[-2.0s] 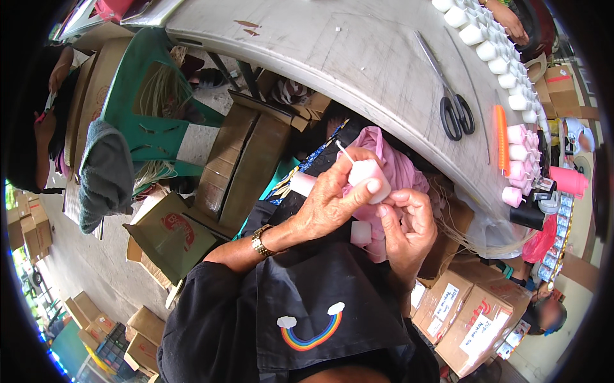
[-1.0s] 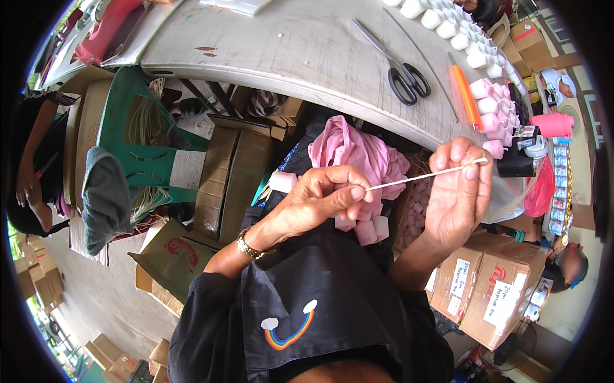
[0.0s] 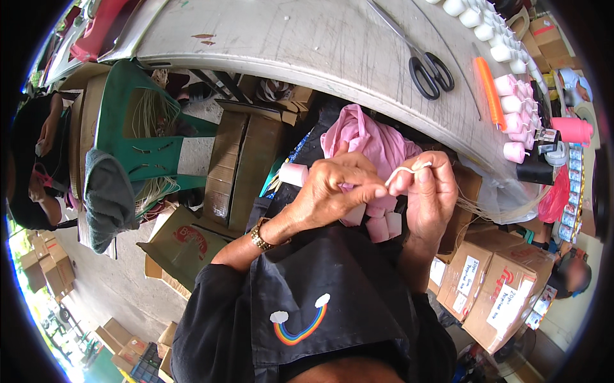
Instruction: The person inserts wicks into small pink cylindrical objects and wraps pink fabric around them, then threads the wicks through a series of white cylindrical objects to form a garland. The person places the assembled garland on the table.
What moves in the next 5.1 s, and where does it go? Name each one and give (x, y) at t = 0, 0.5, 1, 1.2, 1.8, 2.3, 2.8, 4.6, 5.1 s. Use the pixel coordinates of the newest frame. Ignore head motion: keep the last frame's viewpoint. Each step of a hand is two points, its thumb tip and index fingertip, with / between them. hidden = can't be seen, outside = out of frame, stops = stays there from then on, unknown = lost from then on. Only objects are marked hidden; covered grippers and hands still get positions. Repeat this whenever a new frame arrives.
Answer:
string of pink candles on a wick: (365, 214) (353, 210) (353, 210) (353, 210) (351, 209) (356, 210) (364, 214) (412, 105) (451, 91)
left hand: (378, 197)/(381, 188) (372, 179)/(371, 174) (369, 173)/(366, 168) (366, 173)/(364, 164) (362, 165)/(361, 159) (360, 176)/(367, 169) (365, 185)/(366, 180) (398, 181)/(384, 131) (411, 214)/(422, 177)
right hand: (423, 168)/(415, 163) (376, 175)/(382, 169) (380, 170)/(378, 159) (379, 166)/(378, 159) (373, 163)/(375, 156) (385, 163)/(389, 164) (406, 166)/(408, 158) unknown

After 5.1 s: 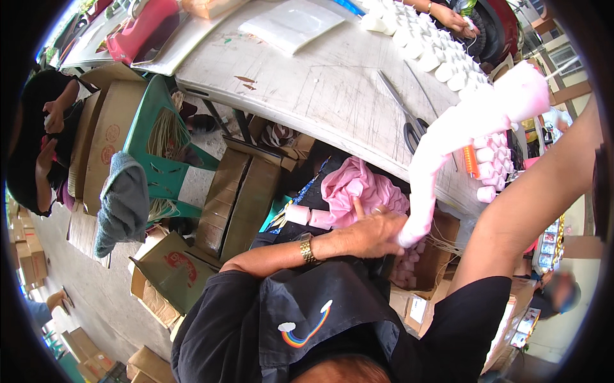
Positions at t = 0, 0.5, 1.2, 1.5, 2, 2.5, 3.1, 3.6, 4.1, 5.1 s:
string of pink candles on a wick: (434, 148) (454, 139) (347, 45) (351, 53) (350, 44) (353, 51) (363, 70) (382, 80) (401, 125) (346, 68)
left hand: (397, 251)/(407, 220) (468, 192)/(479, 197) outside (326, 23)/(324, 8) (316, 66)/(340, 58) (356, 122)/(370, 102) (389, 160)/(393, 153) (389, 161)/(413, 128) (379, 48)/(412, 89) outside

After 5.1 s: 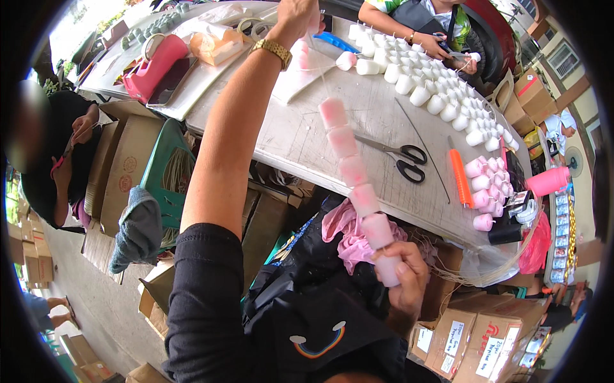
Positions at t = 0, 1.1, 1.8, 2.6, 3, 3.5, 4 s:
string of pink candles on a wick: (334, 115) (310, 76) (293, 65) (294, 100) (284, 83) (283, 75) (298, 73)
pink cloth: (351, 235) (351, 235) (351, 235) (351, 235) (351, 235) (375, 243) (412, 265)
left hand: (333, 4)/(319, 0) (349, 47)/(351, 61) (324, 53)/(320, 56) (368, 239)/(383, 245) (357, 248)/(374, 243) (337, 273)/(338, 254) (381, 272)/(379, 267)
right hand: (402, 268)/(388, 255) (397, 291)/(388, 283) (394, 313)/(380, 304) (376, 270)/(393, 248) (359, 260)/(367, 249) (414, 243)/(415, 242) (453, 263)/(448, 256)

